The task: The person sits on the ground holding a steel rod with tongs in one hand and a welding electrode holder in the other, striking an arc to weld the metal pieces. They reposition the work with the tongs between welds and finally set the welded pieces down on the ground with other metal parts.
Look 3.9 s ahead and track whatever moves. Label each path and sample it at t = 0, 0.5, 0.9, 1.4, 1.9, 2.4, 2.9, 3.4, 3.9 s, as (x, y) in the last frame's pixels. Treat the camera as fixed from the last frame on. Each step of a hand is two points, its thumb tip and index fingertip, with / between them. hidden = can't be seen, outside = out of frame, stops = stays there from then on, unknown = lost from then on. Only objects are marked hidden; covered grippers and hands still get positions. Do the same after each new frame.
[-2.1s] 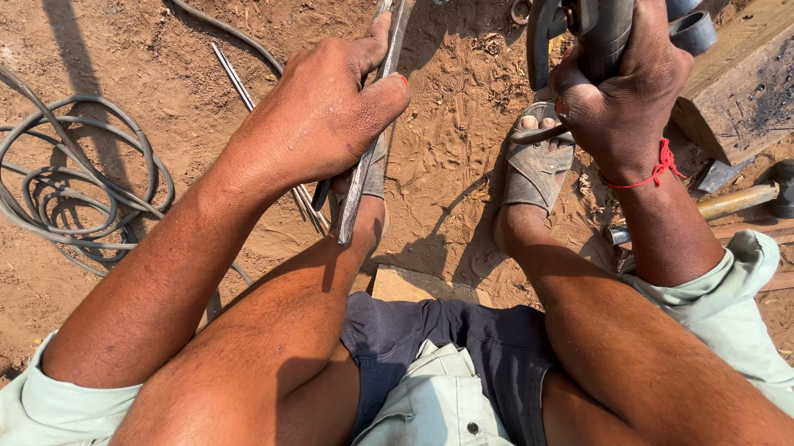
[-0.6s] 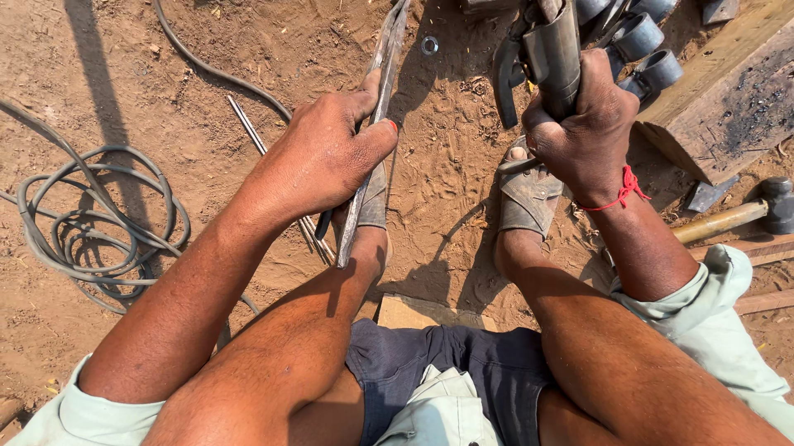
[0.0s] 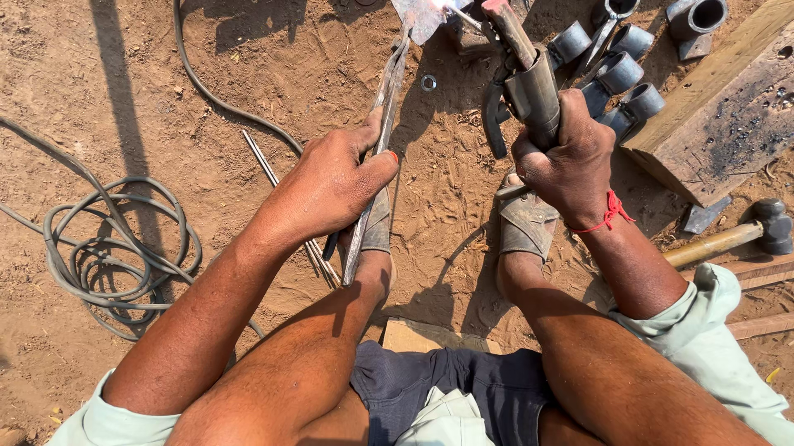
steel axe head with ring socket: (423, 16) (424, 22) (423, 29) (422, 32) (421, 36) (420, 38) (420, 40) hidden hidden
left hand: (400, 154)/(386, 133) (391, 158)/(383, 150) (389, 158)/(380, 165) (392, 157)/(381, 163) (390, 157)/(382, 144) (396, 157)/(383, 142) (389, 158)/(382, 148) (391, 159)/(380, 161) (392, 159)/(385, 155)

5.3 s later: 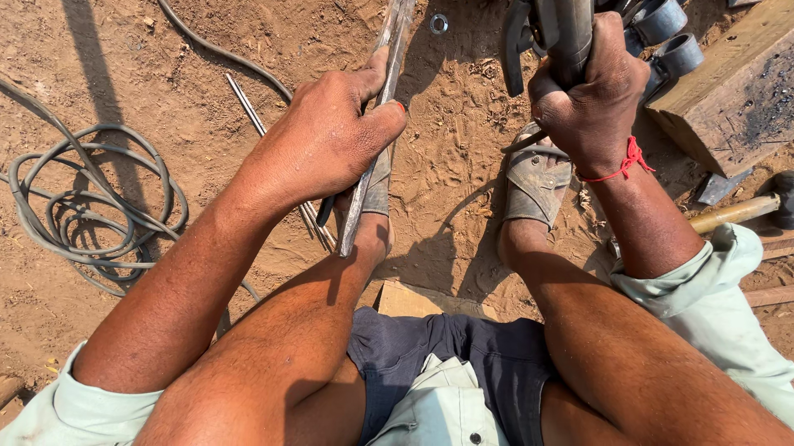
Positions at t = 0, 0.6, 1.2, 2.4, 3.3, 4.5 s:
left hand: (396, 114)/(385, 112) (395, 112)/(387, 94) (398, 111)/(385, 105) (401, 111)/(386, 99) (392, 114)/(384, 111) (398, 112)/(385, 111)
right hand: (556, 64)/(570, 44) (551, 62)/(564, 39) (547, 67)/(566, 50) (542, 69)/(561, 54) (546, 73)/(562, 53) (543, 79)/(563, 68)

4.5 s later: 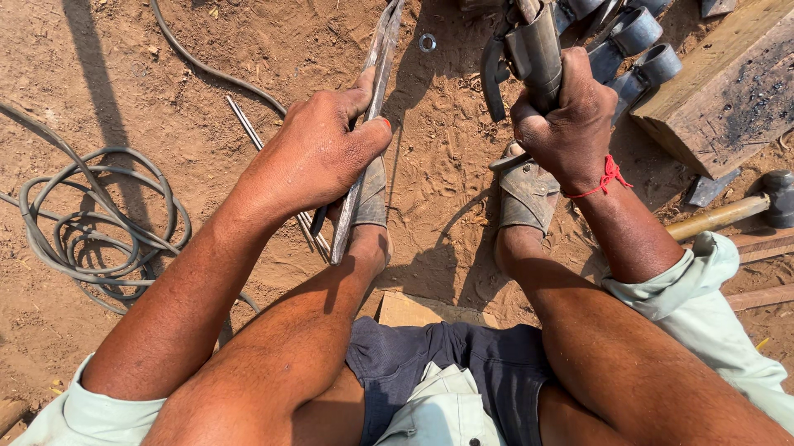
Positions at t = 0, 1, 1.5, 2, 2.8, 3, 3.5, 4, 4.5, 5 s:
long metal tongs: (376, 102) (373, 103) (373, 104) (372, 102) (378, 96) (391, 113) (382, 106) stops
welding electrode holder: (535, 52) (536, 56) (535, 57) (535, 57) (636, 62) (615, 72) (584, 83) (556, 87) (545, 85) (546, 79)
left hand: (387, 126)/(375, 125) (386, 127)/(378, 112) (385, 125)/(377, 112) (382, 127)/(378, 114) (343, 119)/(385, 95) (366, 154)/(387, 135) (381, 171)/(373, 143) (386, 168)/(376, 160) stops
right hand: (526, 91)/(544, 80) (531, 95)/(544, 77) (528, 103)/(541, 77) (528, 99)/(546, 81) (599, 93)/(624, 77) (589, 106)/(610, 91) (564, 116)/(583, 104) (544, 119)/(561, 108) (537, 115)/(555, 106) (540, 110)/(554, 103)

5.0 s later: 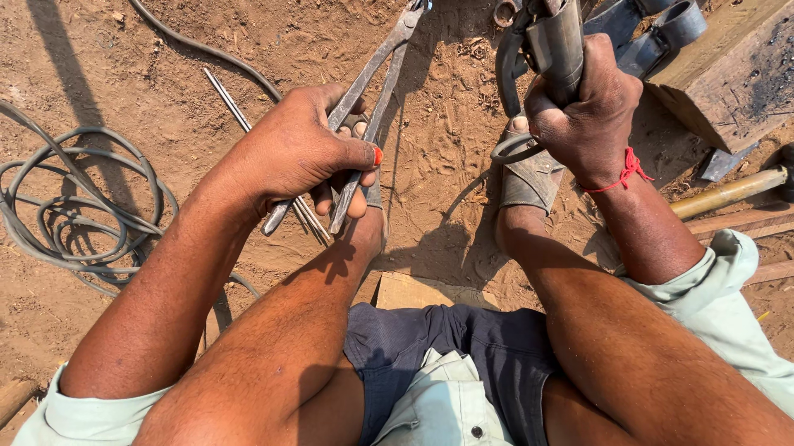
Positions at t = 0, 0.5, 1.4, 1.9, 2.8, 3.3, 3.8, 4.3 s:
long metal tongs: (373, 81) (379, 72) (376, 66) (375, 67) (375, 64) (374, 64) (371, 59) (311, 1)
welding electrode holder: (556, 45) (561, 36) (555, 25) (563, 31) (561, 32) (561, 35) (597, 25) (657, 20)
left hand: (373, 156)/(363, 140) (387, 140)/(378, 117) (386, 141)/(372, 120) (386, 140)/(369, 123) (382, 142)/(371, 117) (383, 142)/(370, 111) (355, 159)/(335, 104) (239, 30)/outside
right hand: (548, 80)/(564, 72) (551, 77)/(567, 58) (549, 75)/(570, 60) (554, 74)/(574, 60) (554, 79)/(569, 62) (551, 75)/(571, 61) (571, 78)/(592, 63) (609, 71)/(642, 61)

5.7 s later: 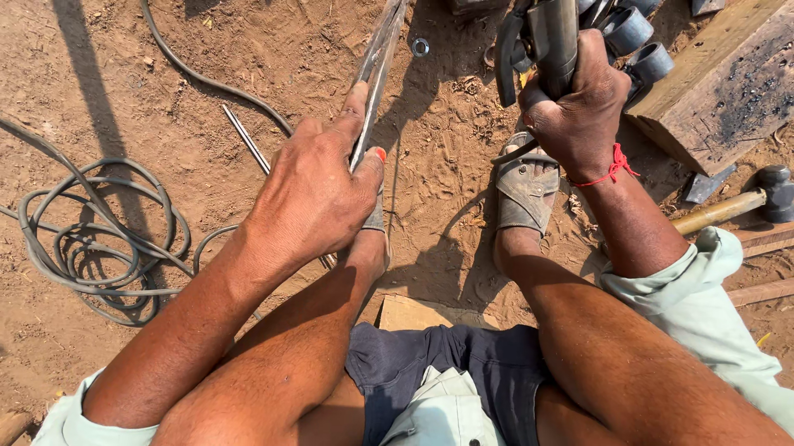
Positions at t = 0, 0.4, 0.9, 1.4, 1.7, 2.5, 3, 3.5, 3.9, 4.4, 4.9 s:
welding electrode holder: (553, 37) (547, 35) (540, 34) (536, 33) (535, 34) (534, 37) stops
left hand: (375, 158)/(353, 102) (387, 160)/(360, 89) (387, 156)/(363, 86) (387, 152)/(368, 134) (388, 152)/(369, 129) (386, 152)/(367, 105) (388, 150)/(365, 98) (388, 151)/(366, 93) (386, 151)/(363, 91) (388, 149)/(364, 95) (384, 148)/(367, 127)
right hand: (541, 79)/(560, 67) (538, 74)/(552, 59) (531, 74)/(543, 54) (529, 72)/(542, 53) (528, 73)/(540, 54) (527, 76)/(540, 58) (527, 77)/(540, 59) (527, 79)/(540, 63) (527, 76)/(540, 60) (528, 78)/(541, 62) (523, 81)/(544, 68)

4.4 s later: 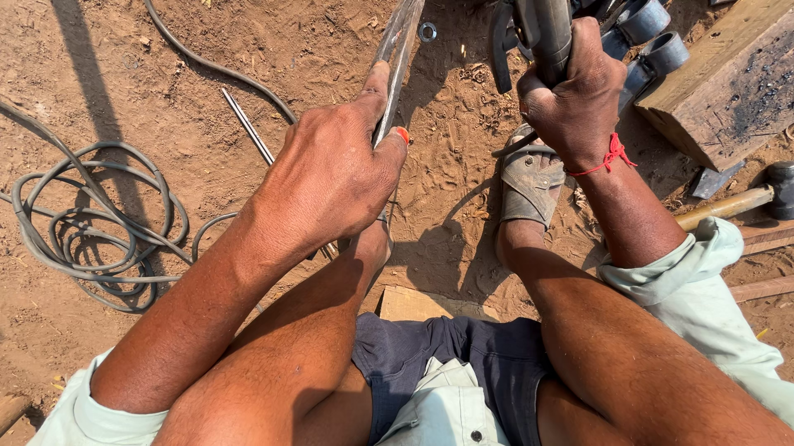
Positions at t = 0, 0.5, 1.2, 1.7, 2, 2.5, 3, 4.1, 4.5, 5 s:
long metal tongs: (392, 69) (392, 64) (395, 59) (394, 61) (394, 60) (393, 59) (393, 60) (394, 61) (393, 61) (371, 96)
left hand: (395, 137)/(371, 80) (391, 136)/(374, 113) (392, 139)/(373, 104) (395, 135)/(377, 110) (393, 137)/(374, 97) (394, 135)/(376, 93) (394, 137)/(374, 84) (391, 137)/(368, 83) (401, 130)/(379, 116) (373, 123)/(398, 108)

